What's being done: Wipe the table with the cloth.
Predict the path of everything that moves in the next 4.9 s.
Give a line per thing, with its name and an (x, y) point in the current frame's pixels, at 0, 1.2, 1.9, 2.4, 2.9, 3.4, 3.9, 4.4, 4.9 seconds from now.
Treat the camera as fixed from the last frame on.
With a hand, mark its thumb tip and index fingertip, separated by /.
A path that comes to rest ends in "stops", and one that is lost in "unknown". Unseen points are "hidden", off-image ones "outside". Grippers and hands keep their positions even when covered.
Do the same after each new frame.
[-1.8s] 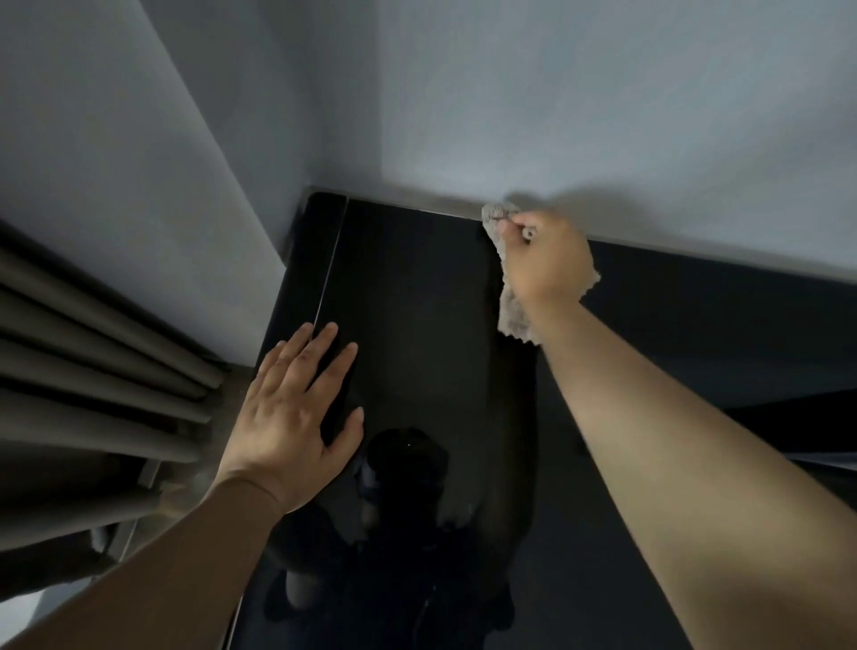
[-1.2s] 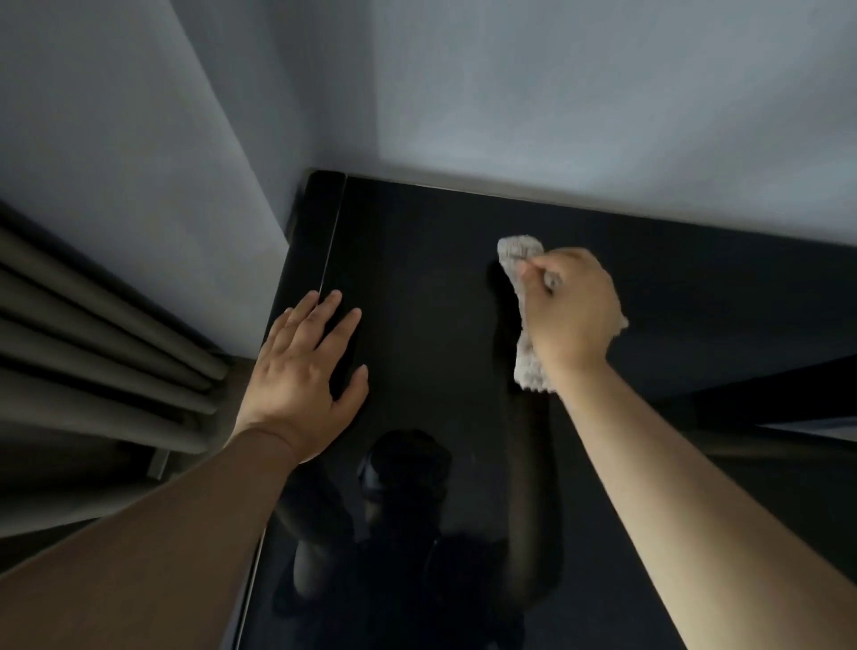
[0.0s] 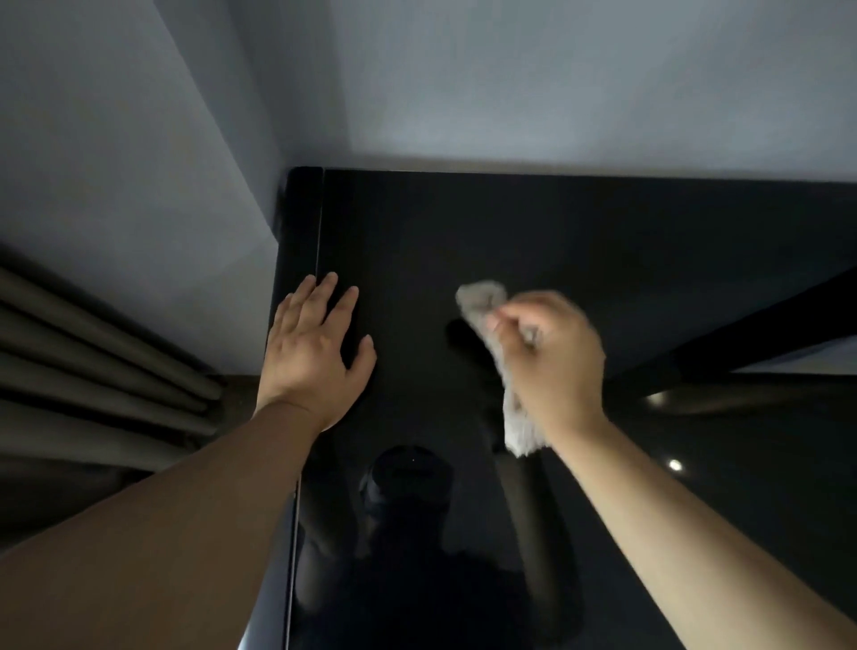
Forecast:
light grey cleaning cloth: (508, 369) (516, 525) (503, 614) outside outside (507, 612) (472, 290) (407, 231) (380, 215)
left hand: (364, 335)/(347, 284) (315, 485)/(319, 438) (304, 553)/(299, 486) (312, 554)/(300, 485) (312, 555)/(303, 485) (294, 405)/(249, 363) (302, 355)/(260, 320) stops
right hand: (494, 315)/(492, 317) (501, 459)/(495, 460) (497, 538)/(494, 536) outside outside (506, 534)/(505, 521) (459, 233)/(461, 238) (386, 177)/(389, 180) (354, 160)/(357, 164)

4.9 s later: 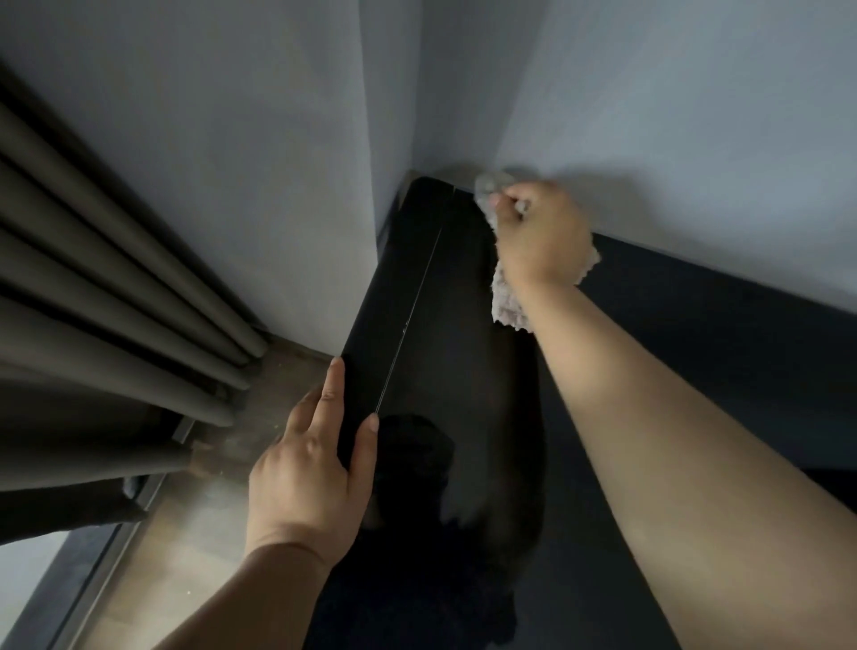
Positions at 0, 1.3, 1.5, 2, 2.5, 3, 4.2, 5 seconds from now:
light grey cleaning cloth: (503, 260) (509, 452) (558, 333) (507, 405) (552, 427) (547, 534) (542, 515) (442, 503)
left hand: (375, 419)/(341, 353) (374, 413)/(340, 349) (373, 413)/(339, 349) (374, 410)/(337, 348) (374, 410)/(337, 348) (373, 408)/(337, 347) (329, 489)/(302, 431) (312, 506)/(297, 462)
right hand: (499, 191)/(498, 194) (476, 380)/(472, 383) (569, 269)/(565, 273) (503, 330)/(502, 332) (547, 355)/(545, 352) (504, 443)/(503, 446) (546, 439)/(539, 442) (426, 454)/(424, 443)

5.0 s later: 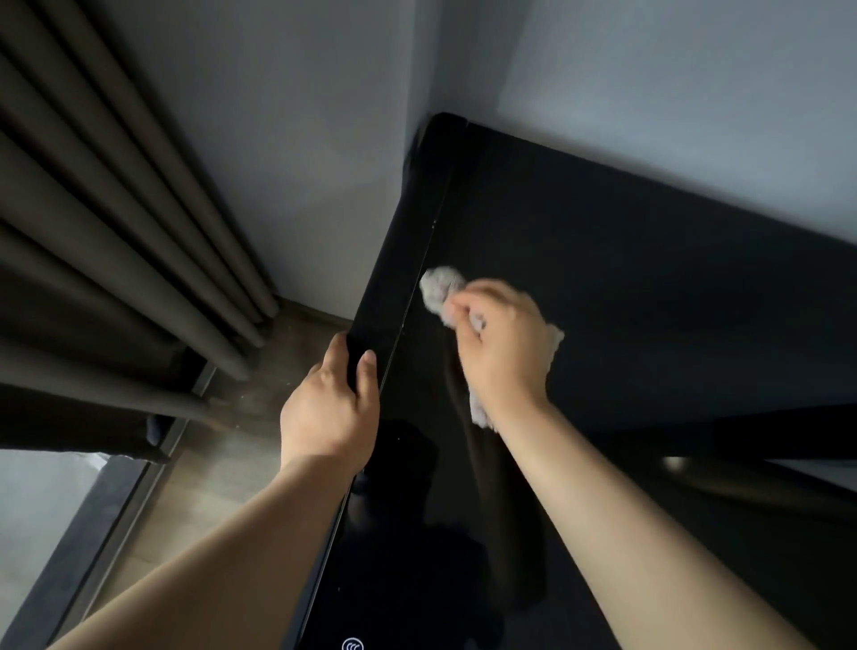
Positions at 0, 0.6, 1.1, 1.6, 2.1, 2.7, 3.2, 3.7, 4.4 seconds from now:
light grey cleaning cloth: (467, 348) (451, 408) (515, 409) (492, 395) (476, 376) (417, 442) (516, 436) (532, 510) (498, 484)
left hand: (365, 350)/(346, 330) (360, 348)/(341, 325) (355, 347)/(343, 331) (356, 346)/(346, 332) (355, 346)/(352, 341) (324, 426)/(334, 427) (315, 425)/(326, 443) (314, 426)/(321, 455) (314, 427)/(317, 466)
right hand: (454, 310)/(452, 303) (414, 357)/(409, 361) (523, 357)/(516, 354) (494, 343)/(487, 345) (477, 318)/(474, 322) (397, 383)/(393, 387) (534, 374)/(520, 378) (542, 441)/(531, 444) (494, 423)/(484, 427)

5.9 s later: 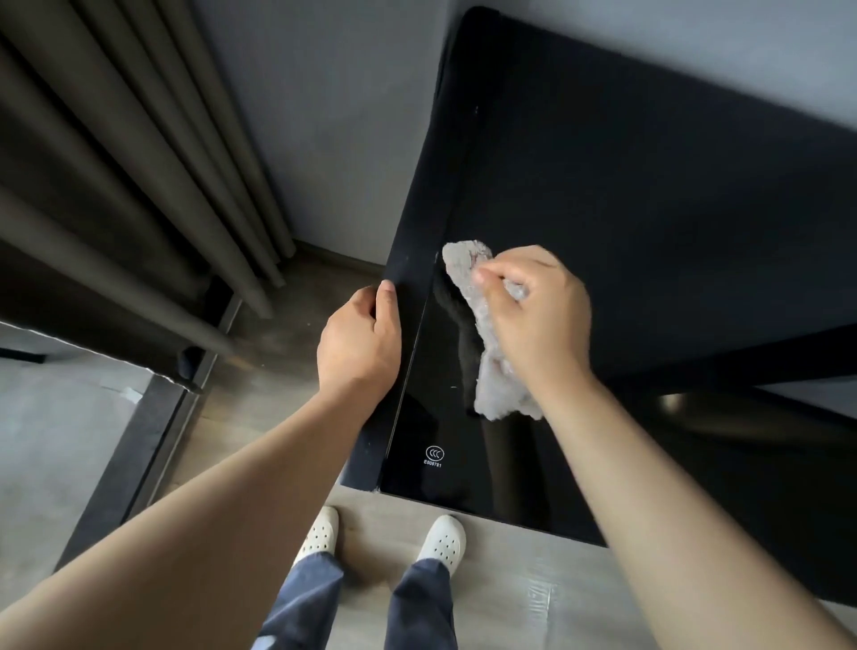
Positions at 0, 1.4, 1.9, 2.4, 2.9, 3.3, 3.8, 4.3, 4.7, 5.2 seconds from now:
light grey cleaning cloth: (491, 334) (546, 435) (517, 457) (507, 469) (492, 475) (418, 477) (457, 503) (529, 217) (511, 54) (490, 77)
left hand: (379, 278)/(390, 313) (388, 362)/(368, 331) (388, 361)/(370, 333) (386, 363)/(364, 329) (374, 367)/(362, 334) (349, 364)/(365, 346) (265, 371)/(271, 394) (289, 220)/(303, 217) (365, 135)/(372, 131) (369, 144)/(374, 139)
right hand: (479, 275)/(471, 276) (556, 391)/(547, 398) (536, 416)/(526, 414) (530, 410)/(522, 415) (503, 407)/(494, 408) (389, 434)/(394, 414) (435, 412)/(429, 396) (523, 130)/(520, 121) outside (471, 11)/(472, 14)

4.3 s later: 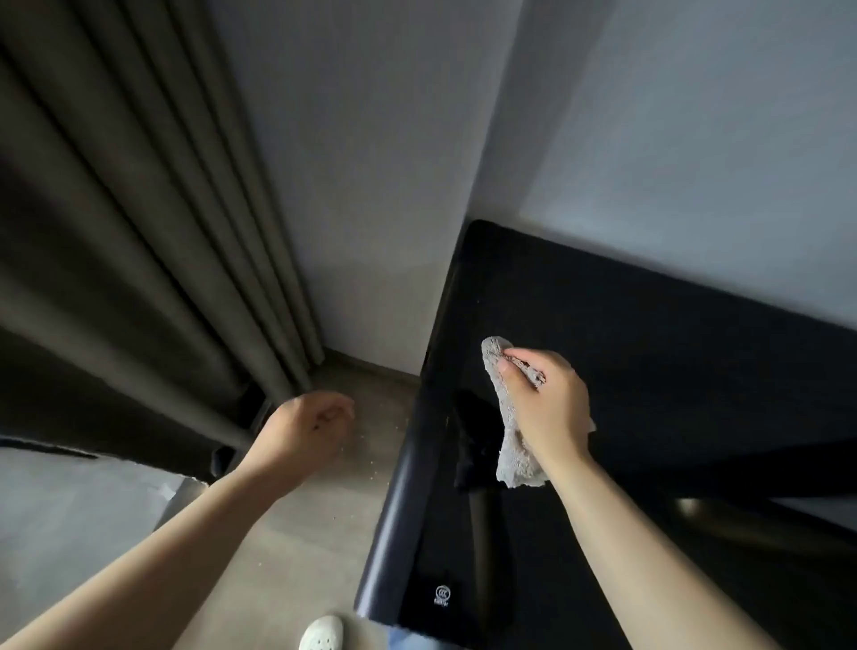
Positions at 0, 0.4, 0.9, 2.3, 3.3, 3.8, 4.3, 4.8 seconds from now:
light grey cleaning cloth: (510, 415) (502, 266) (488, 270) (440, 456) (493, 306) (455, 391) (391, 561) (427, 535)
left hand: (351, 417)/(360, 415) (398, 328)/(403, 322) (399, 321)/(403, 317) (351, 391)/(360, 389) (368, 381)/(375, 378) (361, 395)/(371, 393) (298, 504)/(309, 500) (274, 555)/(283, 549)
right hand: (505, 359)/(504, 350) (496, 226)/(497, 221) (474, 231)/(475, 228) (408, 427)/(406, 418) (486, 264)/(486, 257) (438, 361)/(436, 349) (371, 534)/(365, 521) (419, 515)/(427, 500)

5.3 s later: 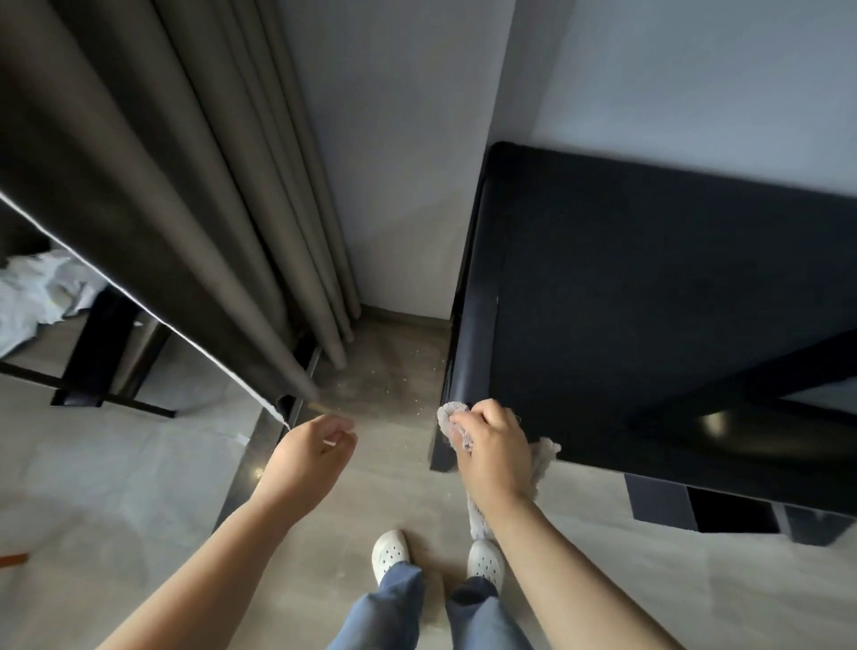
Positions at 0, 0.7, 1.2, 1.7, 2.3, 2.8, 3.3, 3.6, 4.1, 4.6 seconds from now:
light grey cleaning cloth: (470, 460) (712, 533) hidden hidden outside outside outside outside outside outside
left hand: (350, 433)/(355, 428) (527, 428)/(537, 414) outside outside outside outside outside outside outside outside
right hand: (459, 449)/(455, 432) (722, 465)/(729, 453) unknown

